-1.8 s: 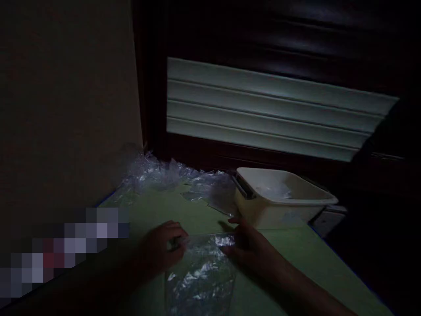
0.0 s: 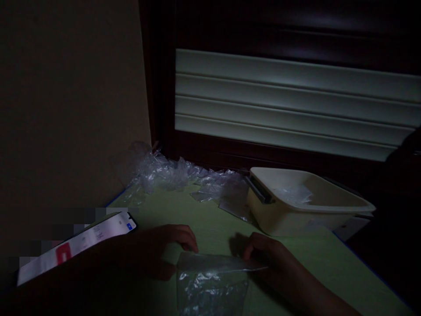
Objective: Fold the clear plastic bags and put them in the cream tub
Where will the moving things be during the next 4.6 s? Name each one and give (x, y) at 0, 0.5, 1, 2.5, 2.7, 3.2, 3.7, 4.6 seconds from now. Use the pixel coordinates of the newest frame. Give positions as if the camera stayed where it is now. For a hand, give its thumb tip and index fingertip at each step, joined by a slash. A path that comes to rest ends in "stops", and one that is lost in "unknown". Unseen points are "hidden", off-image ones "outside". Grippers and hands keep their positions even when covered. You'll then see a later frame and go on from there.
clear plastic bag: (212, 281) (218, 287) (220, 289) (229, 290) (229, 288) (224, 282) (223, 282) (213, 286)
left hand: (175, 275)/(197, 259) (179, 271)/(197, 272) (181, 276)/(194, 287) (203, 289)/(209, 291) (199, 289)/(208, 286) (198, 279)/(207, 264) (195, 277)/(205, 277) (203, 264)/(203, 287)
right hand: (250, 264)/(245, 266) (248, 287)/(234, 278) (255, 298)/(232, 279) (257, 278)/(244, 254) (256, 283)/(249, 266) (252, 262)/(248, 264) (249, 278)/(240, 275) (232, 311)/(213, 288)

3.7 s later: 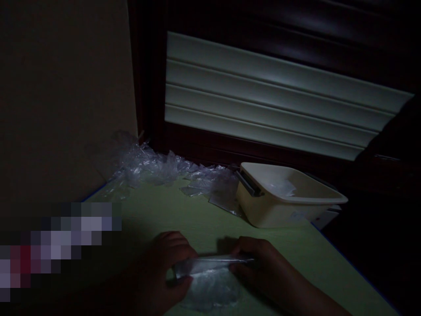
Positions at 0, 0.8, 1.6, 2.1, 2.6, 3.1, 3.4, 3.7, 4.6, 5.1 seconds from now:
clear plastic bag: (212, 276) (202, 281) (202, 284) (204, 265) (200, 260) (201, 261) (201, 254) (202, 252) (201, 257) (201, 256)
left hand: (183, 274)/(194, 272) (192, 260)/(191, 283) unknown
right hand: (238, 270)/(228, 268) (221, 304)/(201, 283) (232, 303)/(212, 280) (232, 273)/(231, 237) (222, 278)/(209, 273) (216, 296)/(205, 293) (221, 281)/(209, 288) (214, 288)/(203, 275) (214, 277)/(213, 279) (214, 273)/(209, 276)

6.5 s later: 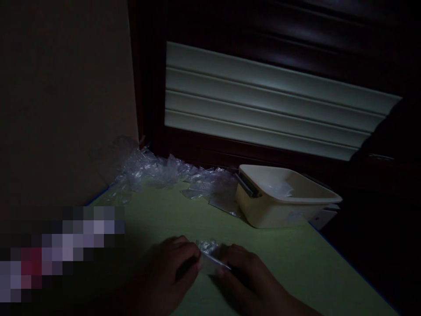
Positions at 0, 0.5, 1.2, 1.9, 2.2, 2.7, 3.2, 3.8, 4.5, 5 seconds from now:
clear plastic bag: (210, 253) (206, 267) (204, 264) (210, 270) (210, 267) (209, 271) (210, 256) (259, 184) (272, 181) (258, 192)
left hand: (197, 260)/(200, 271) (194, 262)/(202, 256) (204, 288)/(197, 292) (196, 275)/(205, 251) (205, 269)/(205, 276) (206, 266)/(203, 265) (207, 260)/(199, 267) (222, 222)/(226, 227) (257, 198)/(262, 193) (255, 201)/(261, 194)
right hand: (217, 271)/(211, 276) (214, 263)/(211, 260) (218, 270)/(208, 268) (219, 265)/(220, 272) (219, 265)/(225, 272) (215, 259)/(220, 264) (219, 248)/(222, 248) (274, 179)/(271, 183) (276, 170)/(274, 170) (258, 182)/(257, 181)

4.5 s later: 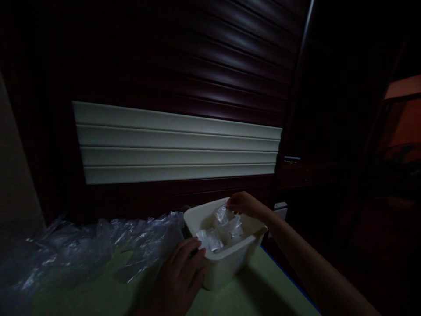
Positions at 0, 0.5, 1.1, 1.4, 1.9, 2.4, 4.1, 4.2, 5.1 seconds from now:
clear plastic bag: (224, 216) (215, 232) hidden hidden hidden hidden hidden hidden hidden
clear plastic bag: hidden hidden hidden hidden (41, 273) (43, 267) outside outside (114, 307)
left hand: (200, 263)/(206, 250) (200, 265)/(206, 250) (199, 267)/(207, 249) (135, 308)/(151, 288) outside/(85, 309) outside/(93, 311) outside unknown
right hand: (224, 204)/(223, 202) (212, 221)/(212, 218) (203, 215)/(201, 214) (174, 231)/(172, 230) (53, 279)/(61, 258) (47, 239)/(60, 228) (160, 279)/(167, 290) (143, 303)/(153, 276) (156, 285)/(163, 283)

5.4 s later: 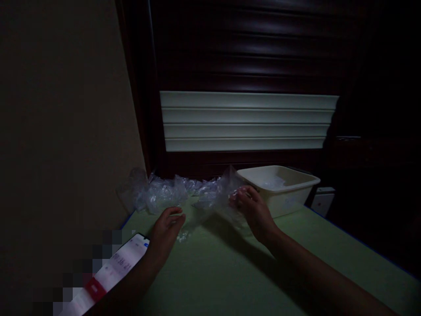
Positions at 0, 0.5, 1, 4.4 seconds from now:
clear plastic bag: (212, 204) (210, 231) (212, 239) (206, 245)
left hand: (188, 214)/(181, 210) (195, 225)/(204, 225) unknown
right hand: (238, 192)/(240, 194) (218, 221)/(215, 208) (218, 224)/(215, 223) (232, 200)/(231, 196)

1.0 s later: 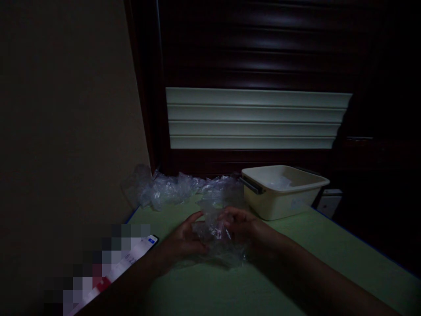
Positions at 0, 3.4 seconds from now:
clear plastic bag: (217, 237) (210, 242)
right hand: (224, 223)/(220, 221) (237, 199)/(236, 195)

